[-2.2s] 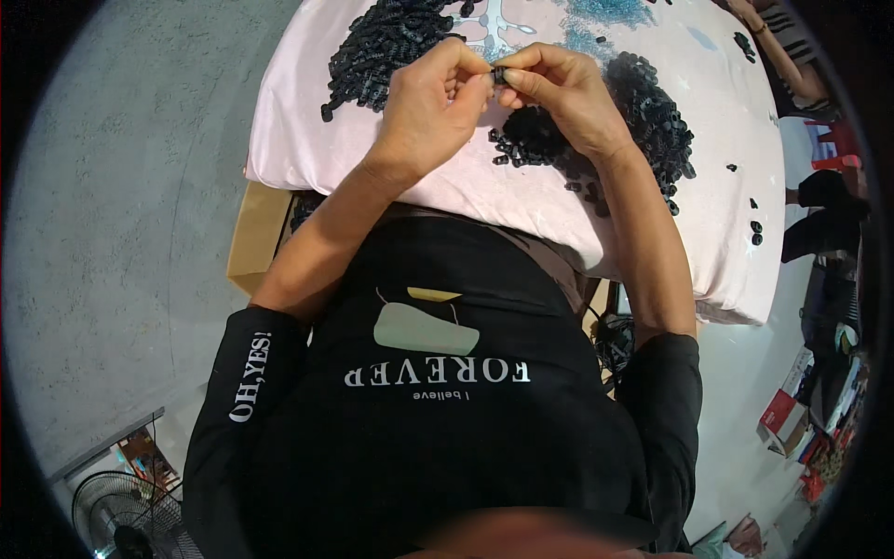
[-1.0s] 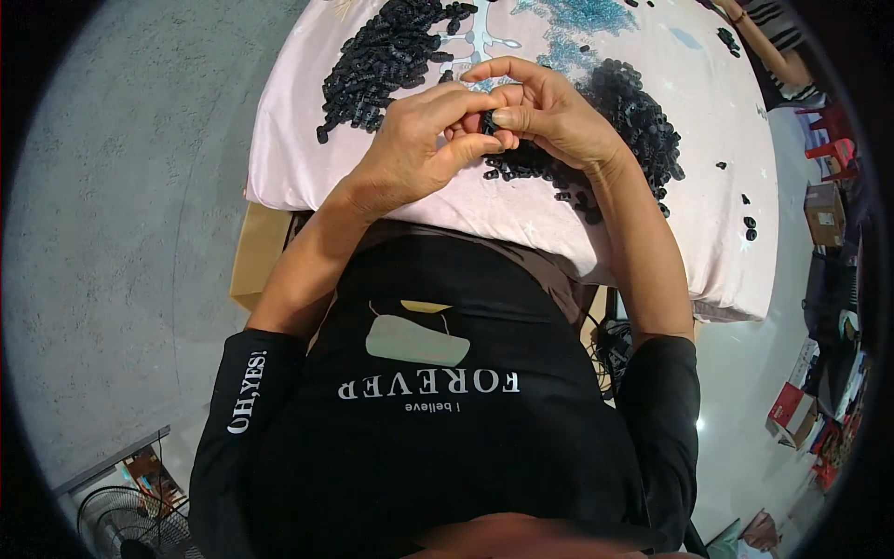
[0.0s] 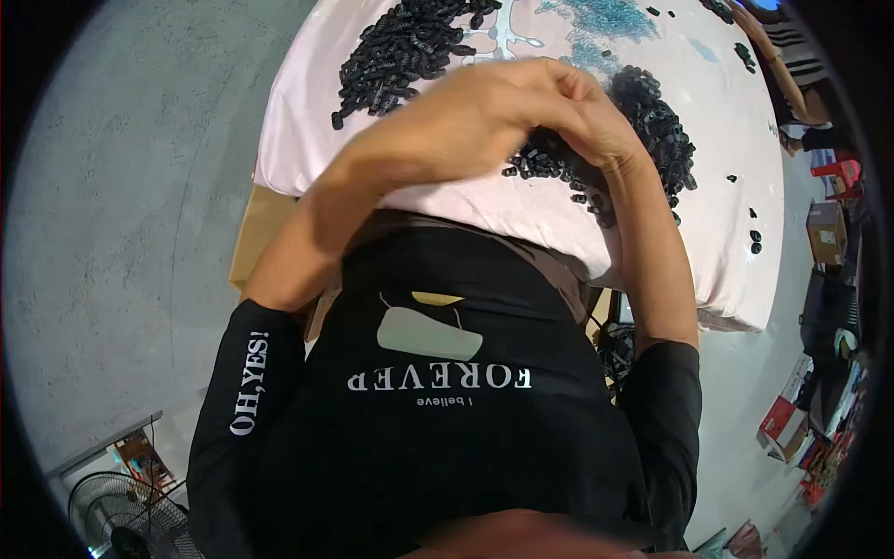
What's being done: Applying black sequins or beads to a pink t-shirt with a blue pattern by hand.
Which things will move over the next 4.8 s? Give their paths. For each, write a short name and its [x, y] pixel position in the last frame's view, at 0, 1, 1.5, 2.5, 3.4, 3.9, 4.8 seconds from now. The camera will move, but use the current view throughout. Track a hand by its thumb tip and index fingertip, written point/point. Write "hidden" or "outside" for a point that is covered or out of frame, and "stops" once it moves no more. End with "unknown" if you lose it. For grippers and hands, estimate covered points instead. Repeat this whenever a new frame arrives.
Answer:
black plastic toggle: hidden [514, 108] [512, 100] [498, 100] [498, 104] [502, 112] [459, 100]
left hand: [532, 122]/[581, 128] [510, 126]/[525, 94] [475, 106]/[485, 81] [485, 109]/[489, 96] [482, 114]/[481, 104] [499, 130]/[506, 100] [462, 118]/[466, 88]
right hand: [525, 92]/[509, 81] [522, 95]/[501, 73] [520, 96]/[499, 77] [507, 97]/[501, 93] [508, 100]/[497, 95] [510, 104]/[494, 79] [512, 111]/[494, 78]

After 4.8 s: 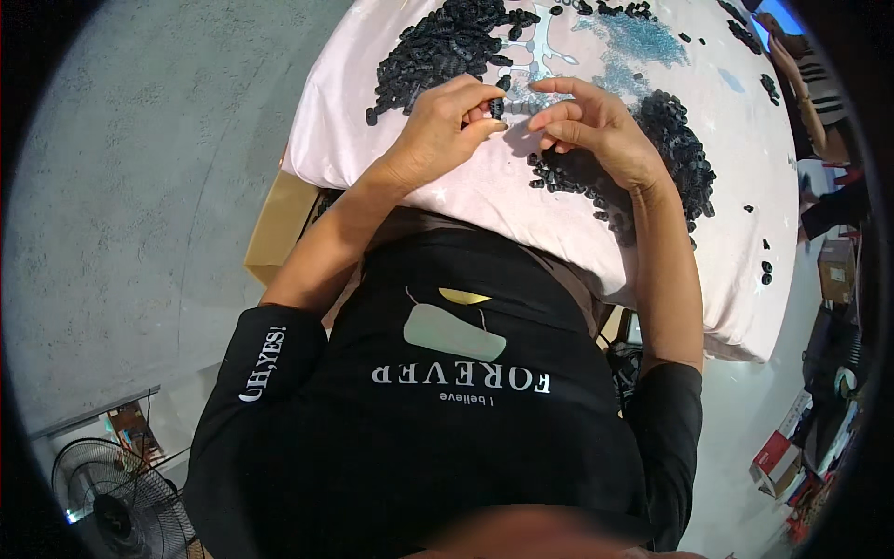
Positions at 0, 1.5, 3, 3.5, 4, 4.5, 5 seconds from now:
left hand: [497, 125]/[504, 96] [471, 131]/[469, 131] [538, 97]/[537, 100] [507, 140]/[502, 137] [541, 109]/[544, 106] [595, 102]/[609, 93] [587, 96]/[602, 88]
right hand: [547, 124]/[531, 89] [571, 87]/[562, 86] [554, 102]/[547, 99] [595, 78]/[586, 67] [637, 72]/[634, 54] [654, 69]/[658, 63] [675, 68]/[668, 65]

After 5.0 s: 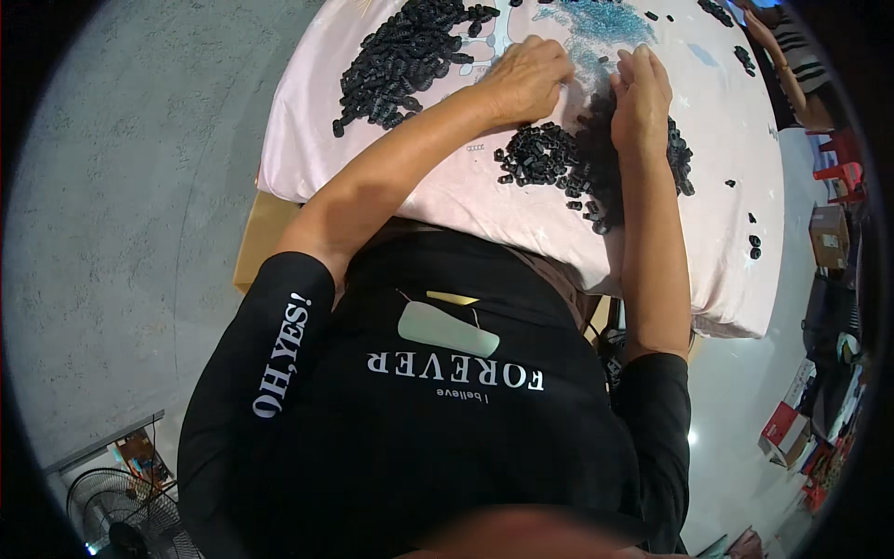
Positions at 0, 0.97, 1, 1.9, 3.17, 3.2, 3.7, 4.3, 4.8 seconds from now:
black plastic toggle: hidden hidden hidden hidden hidden hidden hidden [560, 89] [537, 85]
left hand: [554, 84]/[569, 75] [530, 72]/[544, 61] [522, 71]/[537, 60] [574, 118]/[581, 116] [560, 111]/[567, 104] [560, 109]/[567, 103] [583, 123]/[584, 118] [552, 96]/[554, 86] [526, 84]/[529, 77]
right hand: [641, 47]/[635, 45] [619, 49]/[621, 46] [617, 50]/[619, 44] [648, 48]/[641, 39] [622, 43]/[614, 32] [624, 43]/[616, 32] [617, 43]/[608, 34] [591, 52]/[577, 44] [538, 78]/[531, 78]

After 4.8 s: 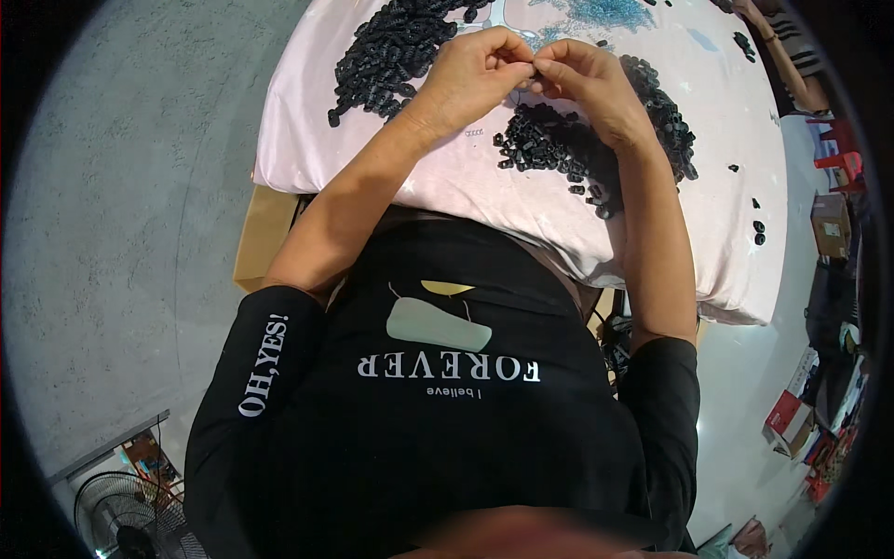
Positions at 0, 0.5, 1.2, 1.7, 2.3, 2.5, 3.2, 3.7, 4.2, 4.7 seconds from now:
black plastic toggle: [536, 70] [543, 58] [519, 78] [520, 77] [514, 85] [523, 72] [527, 64] [514, 77] [505, 86] [499, 93]
small black plastic insert: hidden hidden hidden hidden hidden hidden [486, 136] [489, 142] [489, 88] [487, 92]
left hand: [524, 69]/[527, 62] [475, 127]/[473, 125] [491, 89]/[496, 84] [493, 83]/[496, 77] [499, 89]/[498, 87] [498, 121]/[498, 117] [481, 140]/[483, 131] [480, 141]/[478, 131] [483, 94]/[488, 83] [481, 96]/[486, 87]
right hand: [537, 63]/[529, 63] [550, 55]/[531, 47] [527, 71]/[511, 71] [527, 71]/[511, 70] [522, 79]/[506, 80] [530, 68]/[517, 65] [536, 62]/[525, 59] [523, 71]/[515, 69] [515, 79]/[507, 79] [511, 86]/[502, 85]

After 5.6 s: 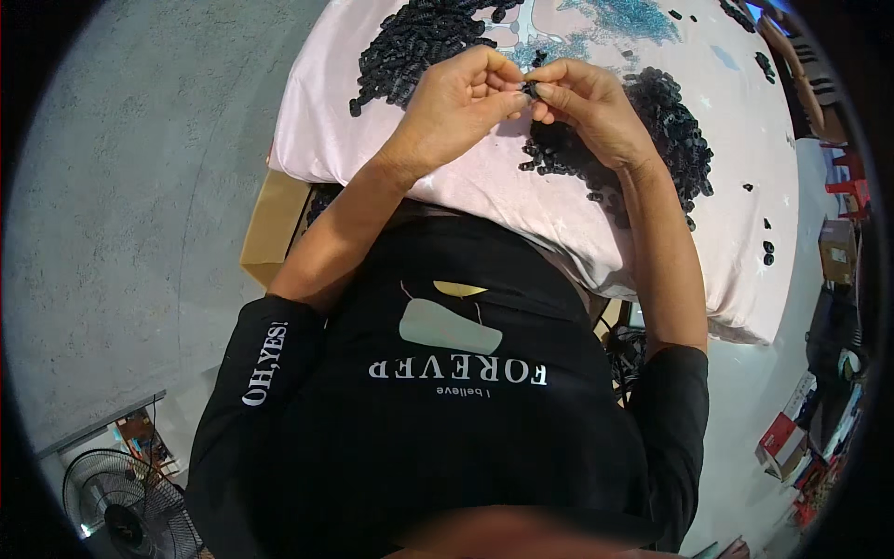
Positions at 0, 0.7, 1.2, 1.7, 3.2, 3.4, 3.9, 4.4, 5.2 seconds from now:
black plastic toggle: [531, 89] [529, 114] [442, 51] hidden hidden hidden hidden hidden hidden
left hand: [518, 99]/[521, 84] [530, 129]/[541, 108] [446, 65]/[443, 45] [525, 115]/[531, 109] [529, 56]/[537, 52] [530, 58]/[536, 52] [531, 63]/[532, 58] [526, 105]/[523, 97] [597, 169]/[605, 153]
right hand: [538, 87]/[524, 81] [531, 104]/[513, 79] [597, 52]/[586, 42] [609, 49]/[600, 38] [628, 48]/[615, 33] [621, 47]/[610, 33] [611, 49]/[600, 38] [620, 46]/[609, 32] [635, 38]/[630, 31]

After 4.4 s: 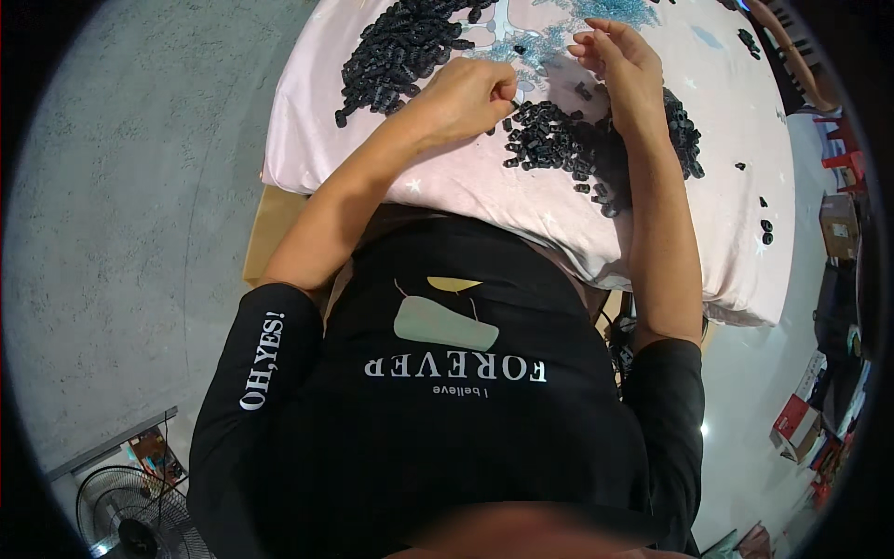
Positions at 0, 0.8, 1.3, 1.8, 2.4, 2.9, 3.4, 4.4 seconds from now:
left hand: [508, 102]/[505, 95] [584, 161]/[591, 144] [558, 141]/[562, 132] [569, 141]/[566, 128] [512, 88]/[517, 83] [487, 133]/[487, 123] [488, 130]/[478, 124] [493, 84]/[498, 80]
right hand: [598, 35]/[586, 22] [612, 25]/[607, 19] [595, 26]/[590, 22] [587, 30]/[581, 26] [523, 81]/[520, 82] [532, 72]/[519, 66] [531, 74]/[519, 68] [527, 77]/[514, 73]

